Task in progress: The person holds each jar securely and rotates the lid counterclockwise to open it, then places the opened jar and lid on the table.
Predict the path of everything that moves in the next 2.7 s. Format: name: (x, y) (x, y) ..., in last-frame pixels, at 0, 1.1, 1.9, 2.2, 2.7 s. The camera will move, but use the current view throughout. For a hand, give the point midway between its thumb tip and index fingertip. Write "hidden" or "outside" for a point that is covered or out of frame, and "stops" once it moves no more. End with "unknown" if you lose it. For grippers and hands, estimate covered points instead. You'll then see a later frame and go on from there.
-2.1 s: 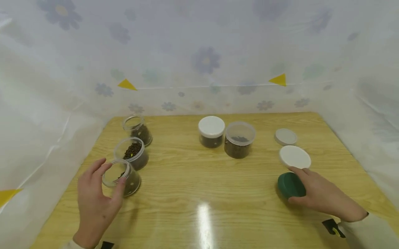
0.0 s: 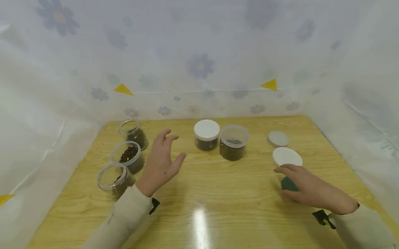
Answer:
left hand: (183, 146) (212, 135) stops
right hand: (278, 182) (250, 160) (243, 156) (238, 153) (238, 153)

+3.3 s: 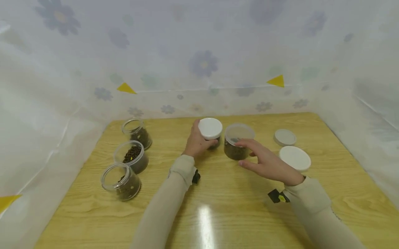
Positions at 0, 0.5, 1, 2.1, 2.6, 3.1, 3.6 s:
white ribbed screw lid: (210, 127) (205, 129) (205, 130) (223, 145) (223, 144) (223, 148) (220, 150)
small plastic jar of coffee beans: (211, 141) (206, 142) (200, 141) (213, 153) (211, 152) (212, 155) (209, 158)
left hand: (210, 129) (205, 129) (205, 130) (223, 148) (218, 150) (218, 153) (218, 156)
right hand: (239, 153) (239, 152) (235, 151) (223, 142) (223, 140) (222, 140) (217, 148)

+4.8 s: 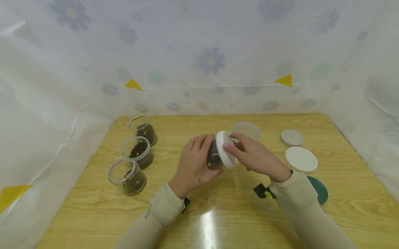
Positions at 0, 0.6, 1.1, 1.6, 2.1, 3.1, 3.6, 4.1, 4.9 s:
right hand: (229, 140) (225, 145) (227, 139) (230, 139) (226, 145) (227, 140) (226, 142) (224, 148) (232, 142)

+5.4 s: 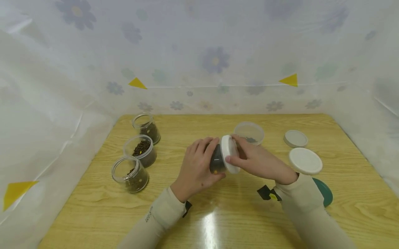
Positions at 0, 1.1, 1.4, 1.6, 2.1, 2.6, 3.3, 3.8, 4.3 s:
right hand: (229, 145) (239, 137) (235, 142) (234, 143) (229, 150) (232, 140) (232, 140) (230, 149) (230, 148)

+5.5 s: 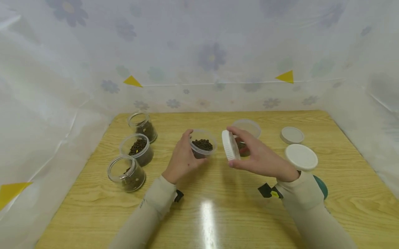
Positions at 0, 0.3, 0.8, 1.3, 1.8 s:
white ribbed screw lid: (230, 146) (233, 147) (234, 148) (234, 150) (238, 152)
small plastic jar of coffee beans: (203, 145) (196, 142) (185, 140) (183, 140) (178, 139)
left hand: (201, 144) (195, 142) (184, 140) (185, 132) (178, 132)
right hand: (229, 145) (232, 146) (233, 147) (233, 148) (237, 149)

